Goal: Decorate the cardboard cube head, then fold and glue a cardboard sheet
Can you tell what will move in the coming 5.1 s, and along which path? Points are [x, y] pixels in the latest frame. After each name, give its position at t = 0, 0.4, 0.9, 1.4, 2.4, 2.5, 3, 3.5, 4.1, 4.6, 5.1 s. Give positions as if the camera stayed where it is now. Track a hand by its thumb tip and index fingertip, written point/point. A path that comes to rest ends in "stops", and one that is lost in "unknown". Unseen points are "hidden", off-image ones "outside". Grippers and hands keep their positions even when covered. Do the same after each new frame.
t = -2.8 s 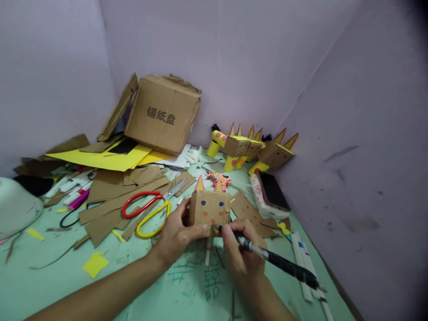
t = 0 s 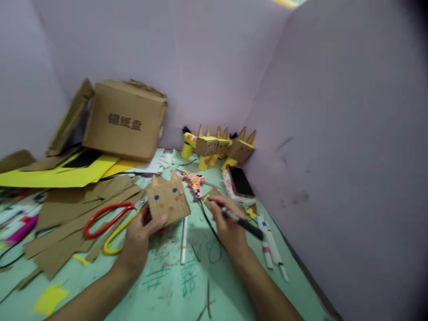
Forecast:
cardboard cube head with horns: [168, 202] [169, 202] [170, 201] [169, 201] [178, 210] [178, 212] [182, 213] stops
black pen: [238, 220] [280, 249] [284, 249] [276, 249] stops
white marker with red tip and orange band: [184, 239] [184, 239] [184, 239] [184, 239] [246, 220] [237, 218] [217, 227] [215, 222] stops
left hand: [170, 211]/[162, 196] [171, 211]/[164, 199] [172, 213]/[164, 199] [168, 213]/[162, 198] [173, 223]/[170, 201] [175, 224]/[171, 202] [179, 222]/[175, 201] stops
right hand: [214, 205]/[210, 203] [271, 229]/[252, 218] [287, 245]/[262, 221] [225, 227]/[212, 223] [224, 214]/[227, 219] [224, 209]/[224, 211] [198, 219]/[199, 221] [198, 218]/[198, 226] stops

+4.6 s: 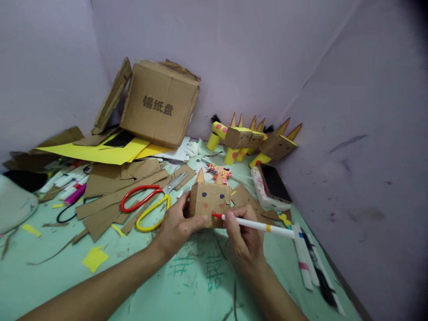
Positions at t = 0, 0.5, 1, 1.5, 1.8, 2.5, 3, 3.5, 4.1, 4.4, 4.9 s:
white marker with red tip and orange band: [254, 225] [255, 225] [255, 223] [255, 225] [255, 225] [294, 232] [269, 228] [306, 218] [268, 225] [265, 224] [261, 221]
right hand: [229, 214]/[228, 222] [229, 213]/[229, 221] [230, 213]/[228, 221] [229, 213]/[228, 221] [229, 213]/[229, 222] [265, 209]/[261, 217] [242, 211]/[239, 218] [261, 202]/[258, 210] [241, 209]/[239, 218] [239, 208]/[237, 217] [236, 209]/[234, 216]

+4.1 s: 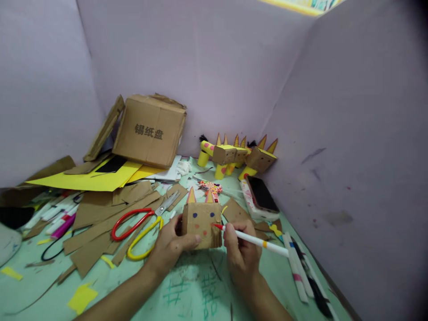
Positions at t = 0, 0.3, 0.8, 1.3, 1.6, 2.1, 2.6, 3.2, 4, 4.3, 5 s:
white marker with red tip and orange band: [253, 240] [251, 239] [248, 237] [249, 235] [248, 235] [248, 236] [249, 244] [235, 236] stops
right hand: [229, 226]/[228, 236] [228, 226]/[227, 234] [225, 226]/[224, 234] [225, 225]/[225, 234] [225, 224]/[225, 234] [226, 223]/[225, 234] [221, 228]/[220, 235] [211, 226]/[210, 235] stops

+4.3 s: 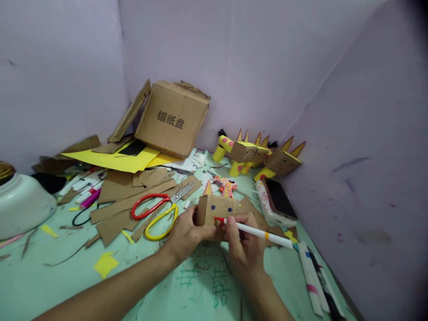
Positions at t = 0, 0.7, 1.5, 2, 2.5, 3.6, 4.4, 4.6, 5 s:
white marker with red tip and orange band: [254, 232] [253, 232] [253, 231] [253, 229] [294, 232] [276, 223] [295, 229] [288, 236] [271, 244]
right hand: [228, 219]/[227, 227] [227, 219]/[227, 227] [227, 219]/[226, 226] [227, 218]/[227, 228] [267, 213]/[264, 221] [250, 213]/[251, 207] [268, 214]/[267, 204] [264, 221]/[253, 220] [239, 231]/[237, 230]

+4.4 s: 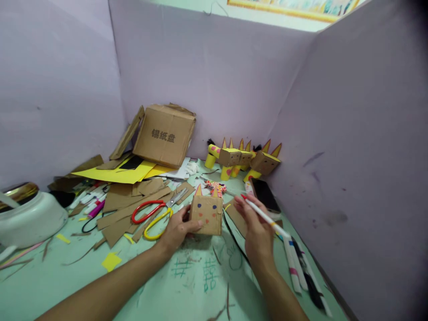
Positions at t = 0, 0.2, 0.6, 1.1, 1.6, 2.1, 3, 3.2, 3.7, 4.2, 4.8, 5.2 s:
white marker with red tip and orange band: [264, 216] [255, 221] [246, 230] [246, 237] [243, 239] [242, 238] [242, 239] [241, 239] stops
right hand: [243, 206]/[244, 199] [237, 211]/[230, 212] [222, 223]/[220, 223] [221, 223]/[223, 232] [218, 224]/[220, 232] [218, 224]/[220, 233] [219, 224]/[220, 232] [218, 223]/[220, 231] [217, 222]/[218, 231] [216, 223]/[216, 233] stops

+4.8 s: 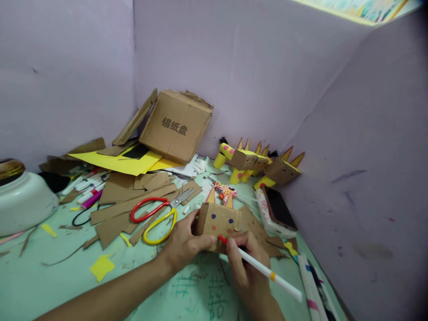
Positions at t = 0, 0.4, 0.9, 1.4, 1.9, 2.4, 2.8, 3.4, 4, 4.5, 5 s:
cardboard cube head with horns: [219, 227] [220, 228] [219, 228] [219, 227] [220, 227] [218, 226] [214, 216] [218, 217] [217, 216] [219, 217] [203, 197]
white marker with red tip and orange band: [259, 267] [260, 266] [262, 265] [263, 262] [262, 263] [298, 262] [276, 242] [263, 240] [295, 247] [282, 245] [270, 244]
left hand: [215, 239]/[211, 212] [215, 240]/[212, 213] [216, 239]/[213, 213] [216, 237]/[212, 212] [216, 237]/[212, 213] [215, 235]/[210, 211] [211, 222]/[204, 205] [210, 221]/[206, 201] [208, 218]/[199, 204] [210, 221]/[204, 204] [196, 202]/[192, 193]
right hand: [230, 239]/[230, 251] [230, 240]/[230, 253] [232, 240]/[234, 254] [235, 237]/[236, 252] [234, 236]/[235, 249] [267, 228]/[262, 233] [261, 218]/[254, 213] [252, 220]/[247, 213] [268, 223]/[257, 222] unknown

